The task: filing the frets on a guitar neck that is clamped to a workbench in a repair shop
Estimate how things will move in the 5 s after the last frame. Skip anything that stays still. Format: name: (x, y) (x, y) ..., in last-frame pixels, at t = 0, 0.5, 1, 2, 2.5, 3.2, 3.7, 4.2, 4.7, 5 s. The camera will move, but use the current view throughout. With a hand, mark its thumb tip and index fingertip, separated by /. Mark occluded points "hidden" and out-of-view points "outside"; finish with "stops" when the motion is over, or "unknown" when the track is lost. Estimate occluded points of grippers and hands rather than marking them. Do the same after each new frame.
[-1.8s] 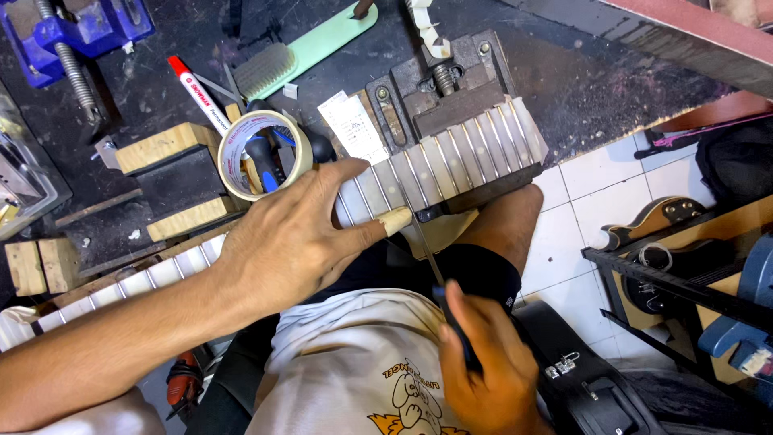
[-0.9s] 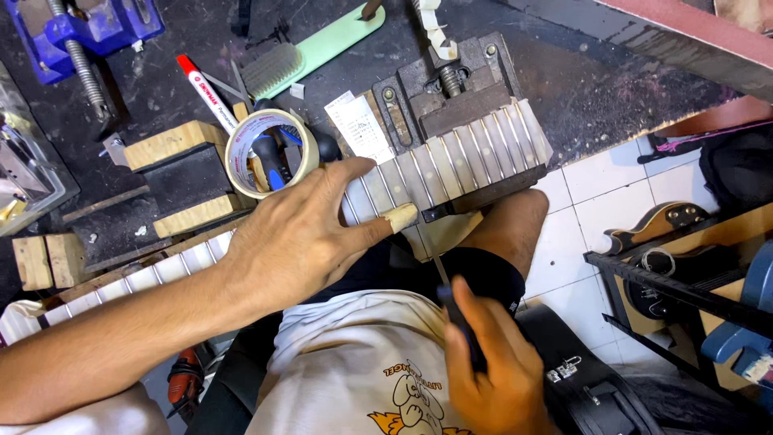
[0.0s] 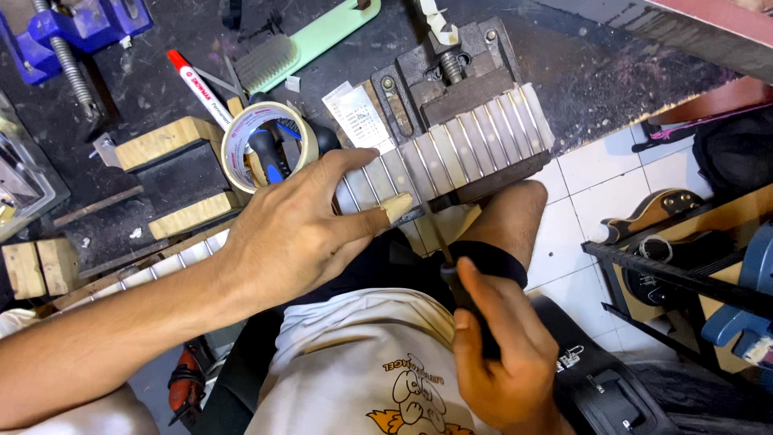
fret file with black and blue handle: (446, 256) (453, 283) (449, 268) (443, 264) (438, 256) (414, 195) (430, 234) (438, 246) stops
left hand: (375, 230)/(386, 207) (377, 229)/(382, 209) (388, 227)/(385, 185) (377, 224)/(388, 199) (387, 225)/(378, 196) (377, 224)/(386, 200) (371, 227)/(382, 207) (371, 230)/(394, 204) (376, 229)/(396, 202) (372, 229)/(388, 206)
right hand: (470, 309)/(467, 266) (467, 330)/(456, 302) (469, 324)/(452, 281) (454, 313)/(457, 278) (452, 311)/(453, 269) (425, 253)/(421, 199) (443, 290)/(444, 247) (454, 298)/(447, 252) (457, 305)/(447, 261) (451, 309)/(448, 264)

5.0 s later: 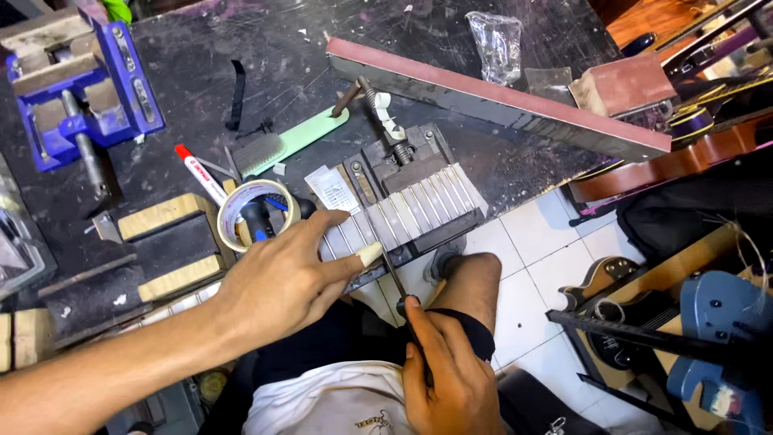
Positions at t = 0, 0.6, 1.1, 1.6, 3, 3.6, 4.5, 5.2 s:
fret file with black and blue handle: (401, 290) (406, 297) (402, 288) (410, 304) (388, 262) (411, 304) (387, 254) (405, 295)
left hand: (348, 277)/(360, 259) (347, 281)/(365, 259) (349, 282)/(365, 260) (352, 281)/(361, 262) (348, 276)/(354, 261) (349, 275)/(360, 255) (354, 272)/(362, 242) (353, 274)/(356, 252)
right hand: (418, 345)/(411, 300) (425, 347)/(414, 311) (418, 336)/(411, 298) (436, 352)/(417, 321) (408, 310)/(399, 275) (424, 344)/(421, 312) (400, 300)/(395, 257) (424, 351)/(408, 311)

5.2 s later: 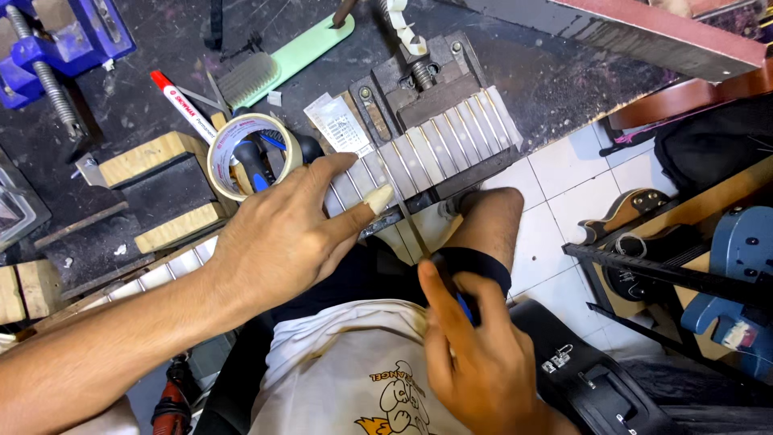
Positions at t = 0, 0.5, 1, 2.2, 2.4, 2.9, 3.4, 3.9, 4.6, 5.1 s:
fret file with black and blue handle: (424, 249) (429, 252) (428, 256) (418, 240) (414, 232) (398, 196) (437, 271) (433, 270) (436, 269) (433, 260)
left hand: (363, 225)/(367, 199) (359, 226)/(368, 205) (354, 229)/(367, 202) (363, 226)/(370, 199) (367, 225)/(368, 198) (364, 226)/(370, 192) (367, 221)/(383, 196) (370, 225)/(385, 192) (367, 225)/(376, 202) (372, 230)/(383, 207)
right hand: (444, 309)/(428, 269) (447, 322)/(431, 271) (452, 324)/(437, 278) (440, 306)/(427, 253) (431, 296)/(422, 243) (411, 268)/(403, 208) (456, 321)/(453, 287) (457, 322)/(444, 284) (461, 321)/(447, 286) (449, 314)/(453, 273)

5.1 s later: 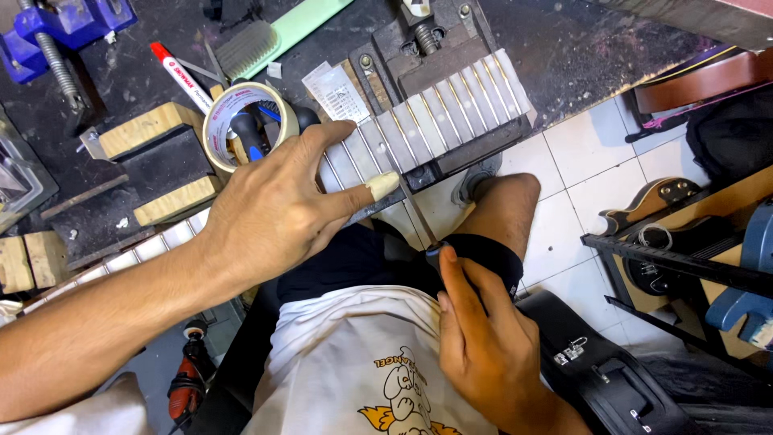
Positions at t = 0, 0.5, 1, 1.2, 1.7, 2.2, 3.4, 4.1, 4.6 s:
fret file with black and blue handle: (430, 237) (424, 219) (415, 207) (432, 237) (424, 221) (425, 227) (429, 233) (441, 248) (427, 232)
left hand: (366, 203)/(378, 180) (370, 200)/(367, 174) (361, 204)/(368, 183) (368, 201)/(372, 179) (359, 202)/(386, 165) (362, 207)/(380, 170) (369, 194)/(357, 149) (357, 200)/(381, 174) (364, 202)/(372, 173)
right hand: (446, 294)/(451, 251) (442, 273)/(441, 232) (435, 264)/(435, 217) (456, 291)/(456, 253) (441, 274)/(443, 230) (445, 279)/(447, 235) (452, 294)/(455, 248) (465, 300)/(464, 261) (449, 284)/(450, 242)

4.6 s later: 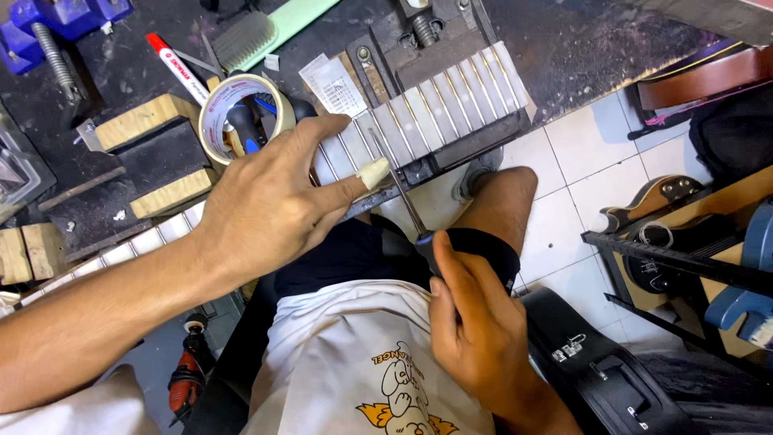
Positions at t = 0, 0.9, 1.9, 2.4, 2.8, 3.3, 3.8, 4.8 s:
fret file with black and blue handle: (420, 227) (414, 206) (432, 222) (425, 224) (421, 186) (424, 226) (427, 231) (427, 218)
left hand: (358, 196)/(366, 168) (364, 192)/(377, 149) (362, 195)/(375, 174) (361, 197)/(385, 163) (355, 194)/(375, 172) (357, 197)/(375, 170) (373, 191)/(338, 124) (365, 193)/(376, 153)
right hand: (442, 279)/(443, 237) (427, 257)/(433, 211) (463, 270)/(457, 222) (446, 274)/(443, 233) (451, 240)/(444, 191) (449, 280)/(445, 232) (447, 280)/(444, 240) (454, 268)/(449, 221)

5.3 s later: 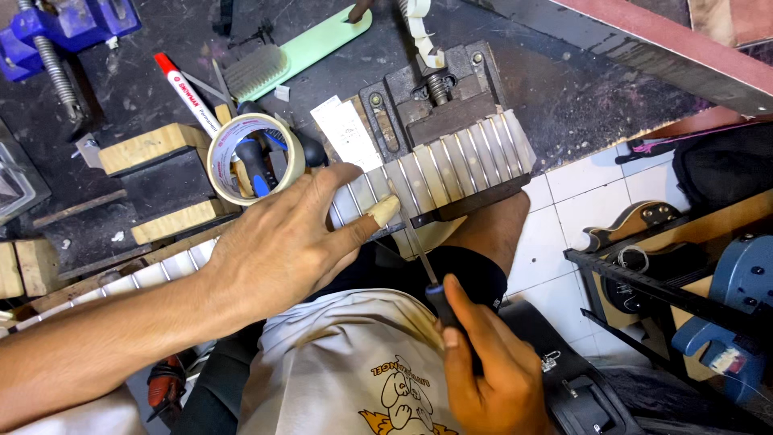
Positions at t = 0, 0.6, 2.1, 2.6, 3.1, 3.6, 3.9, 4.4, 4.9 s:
fret file with black and blue handle: (431, 275) (415, 236) (432, 284) (428, 256) (417, 237) (413, 245) (438, 277) (419, 260) (414, 230)
left hand: (356, 244)/(370, 212) (361, 237)/(367, 198) (366, 243)/(379, 216) (356, 243)/(386, 224) (359, 248)/(377, 221) (369, 245)/(374, 225) (371, 247)/(381, 223) (384, 244)/(353, 182) (371, 244)/(379, 220)
right hand: (456, 330)/(453, 281) (446, 292)/(434, 240) (458, 345)/(456, 293) (452, 310)/(450, 262) (440, 289)/(435, 244) (427, 294)/(426, 255) (455, 336)/(459, 288) (435, 307)/(434, 272) (434, 282)/(437, 238)

